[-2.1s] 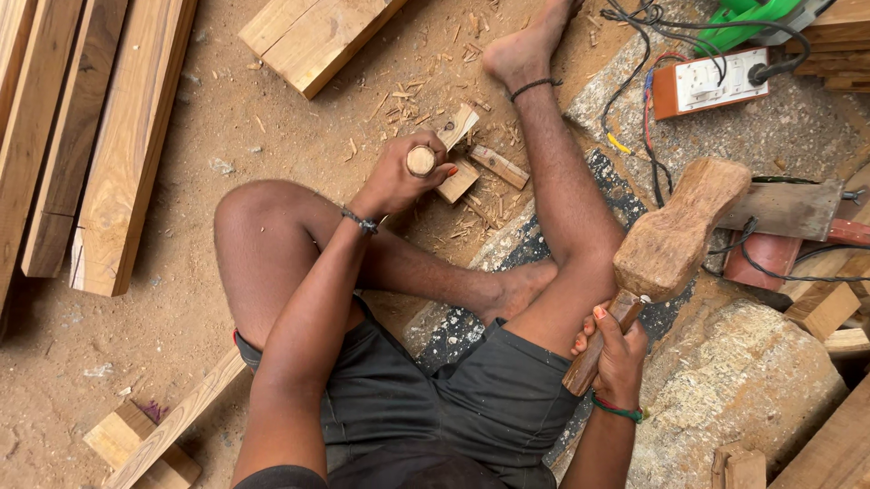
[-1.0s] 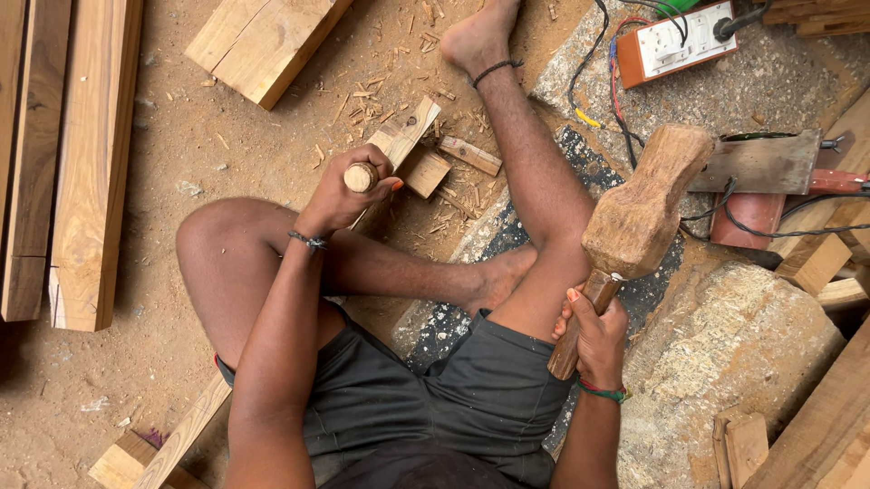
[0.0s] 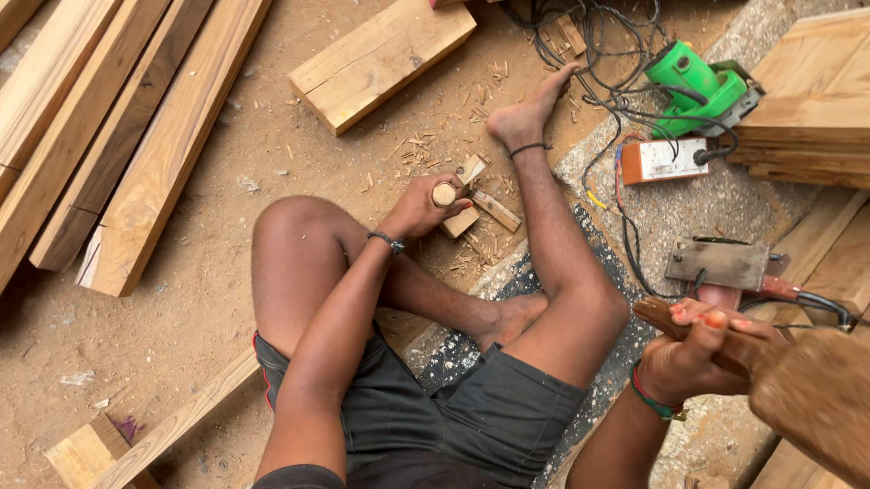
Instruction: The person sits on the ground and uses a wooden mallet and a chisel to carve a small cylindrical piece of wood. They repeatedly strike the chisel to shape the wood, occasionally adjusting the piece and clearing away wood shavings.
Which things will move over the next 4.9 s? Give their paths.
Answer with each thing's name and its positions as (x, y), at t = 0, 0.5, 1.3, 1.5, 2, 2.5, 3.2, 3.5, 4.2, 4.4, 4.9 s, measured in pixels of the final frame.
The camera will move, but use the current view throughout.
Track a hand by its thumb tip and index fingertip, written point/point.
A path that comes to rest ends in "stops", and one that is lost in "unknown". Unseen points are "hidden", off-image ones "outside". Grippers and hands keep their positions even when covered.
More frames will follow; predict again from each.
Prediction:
wooden mallet: (802, 387) (812, 273) (794, 337) (714, 293) (563, 238) (577, 247) (487, 218) (587, 190) (673, 233) (662, 301) (613, 375)
wooden-handled chisel: (444, 194) (447, 195) (449, 211) (450, 210) (451, 204) (452, 203) (446, 209) (444, 212) (407, 183) (413, 192) (456, 248)
left hand: (470, 205)/(452, 200) (473, 205)/(459, 197) (474, 225)/(463, 212) (476, 225)/(463, 214) (476, 218)/(463, 210) (472, 216)/(458, 203) (459, 208)/(453, 197) (467, 219)/(456, 213) (438, 183)/(420, 185) (438, 192)/(422, 191) (490, 261)/(473, 257)
right hand: (723, 316)/(755, 326) (791, 341)/(788, 320) (677, 269)/(695, 270) (772, 282)/(780, 287) (553, 286)/(585, 267) (548, 270)/(565, 267) (544, 265)/(564, 257) (550, 259)/(572, 251) (633, 296)/(657, 296) (619, 354)/(634, 361) (589, 377)/(640, 373)

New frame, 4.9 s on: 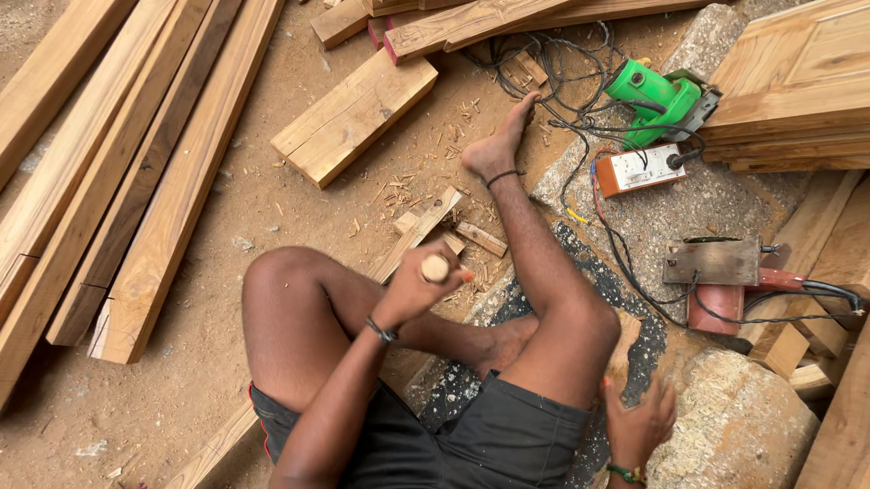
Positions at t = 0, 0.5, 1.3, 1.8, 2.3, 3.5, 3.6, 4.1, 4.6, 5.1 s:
wooden-handled chisel: (435, 269) (507, 367) (513, 352) (543, 363) (561, 356) (517, 285) (491, 261) (420, 211) (444, 228) (436, 227)
long wooden beam with notched end: (228, 437) (228, 437) (243, 421) (248, 453) outside (229, 470) stops
left hand: (468, 277)/(452, 275) (370, 369)/(353, 314) (219, 468)/(191, 430) (286, 399)/(278, 391) (268, 418)/(268, 403) (513, 300)/(521, 270) (496, 276)/(502, 245) (447, 222)/(440, 216) (462, 246)/(458, 237) (460, 246)/(450, 236)
right hand: (597, 385)/(648, 374) (482, 380)/(480, 379) (485, 352)/(488, 355) (506, 370)/(499, 378) (519, 360)/(511, 371) (479, 314)/(492, 300) (498, 320)/(508, 305) (590, 333)/(612, 334) (484, 148)/(535, 112) (492, 154)/(543, 110)

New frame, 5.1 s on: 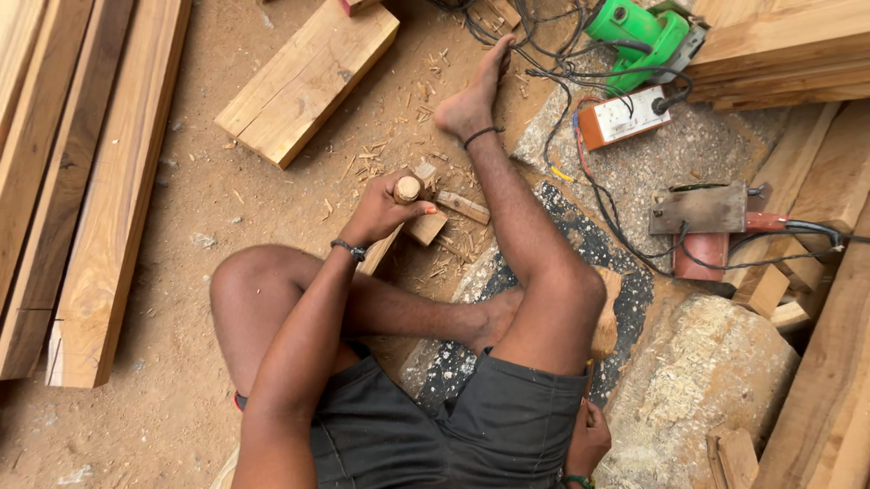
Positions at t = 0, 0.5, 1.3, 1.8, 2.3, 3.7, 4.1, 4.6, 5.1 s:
wooden mallet: (605, 326) (601, 331) (604, 324) (603, 328) (608, 318) (758, 355) (638, 285) (551, 235) (720, 326)
wooden-handled chisel: (406, 190) (422, 195) (413, 197) (420, 199) (418, 197) (418, 198) (420, 199) (414, 204) (401, 168)
left hand: (436, 208)/(424, 198) (444, 214)/(430, 205) (435, 212)/(419, 207) (439, 215)/(429, 206) (438, 212)/(427, 205) (442, 210)/(425, 203) (442, 211)/(429, 202) (431, 214)/(419, 205) (427, 179)/(412, 177)
right hand: (461, 93)/(514, 33) (452, 79)/(509, 33) (452, 91)/(509, 37) (470, 58)/(510, 41) (451, 89)/(505, 34) (452, 91)/(502, 34) (451, 89)/(500, 35) (552, 311)/(577, 302) (636, 386)/(640, 385)

